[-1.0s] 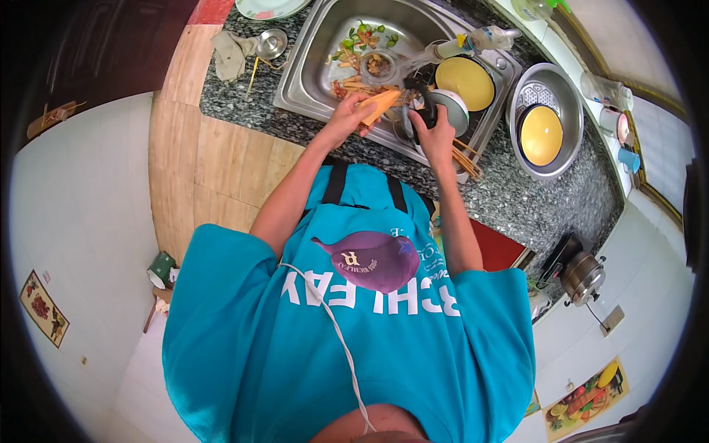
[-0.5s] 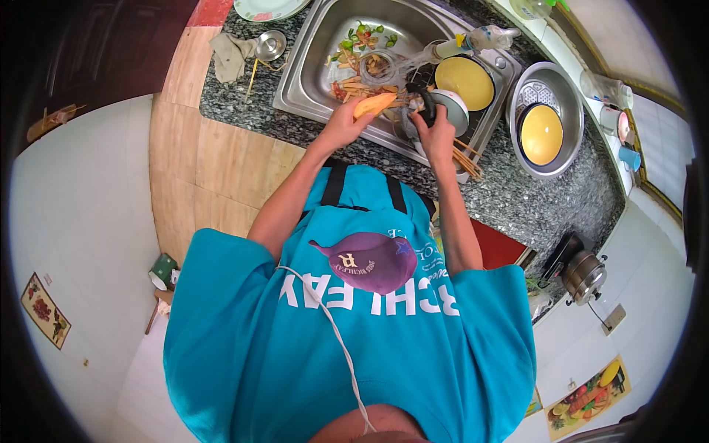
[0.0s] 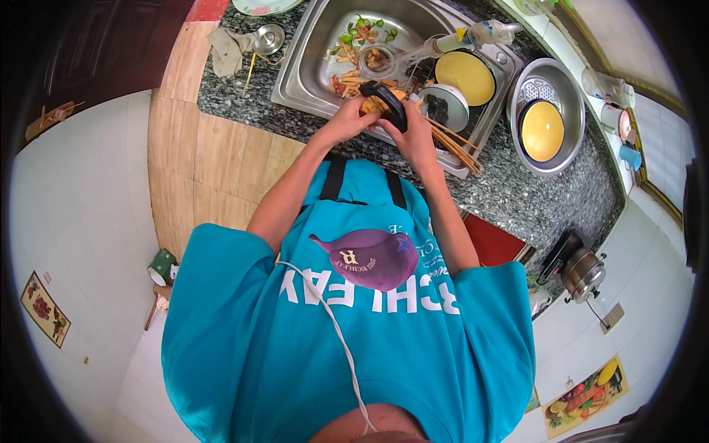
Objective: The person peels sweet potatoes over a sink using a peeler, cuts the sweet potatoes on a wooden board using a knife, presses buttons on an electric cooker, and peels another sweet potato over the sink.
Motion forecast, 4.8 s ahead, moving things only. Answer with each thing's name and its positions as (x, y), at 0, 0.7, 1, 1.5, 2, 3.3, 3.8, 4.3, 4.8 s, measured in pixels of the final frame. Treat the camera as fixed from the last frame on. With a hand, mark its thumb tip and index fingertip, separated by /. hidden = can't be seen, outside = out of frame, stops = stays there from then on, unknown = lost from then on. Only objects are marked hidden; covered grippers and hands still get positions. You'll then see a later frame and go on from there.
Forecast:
peeled orange sweet potato: (371, 106) (370, 96) (373, 95) (368, 89) (359, 78) (381, 87) (372, 93) (373, 97) (367, 100)
black vegetable peeler: (388, 102) (419, 95) (422, 98) (421, 99) (408, 83) (405, 86) (395, 87) (403, 85) (401, 92)
left hand: (381, 113)/(383, 107) (368, 106)/(367, 94) (360, 94)/(362, 94) (349, 89)/(355, 93) (336, 73)/(346, 76) (392, 92)/(390, 96) (375, 97)/(376, 99) (370, 104)/(374, 104) (367, 103)/(369, 106)
right hand: (383, 121)/(401, 105) (408, 108)/(427, 105) (410, 109)/(429, 110) (408, 110)/(427, 108) (422, 67)/(410, 74) (397, 101)/(414, 90) (391, 102)/(410, 90) (399, 100)/(418, 94) (396, 107)/(413, 96)

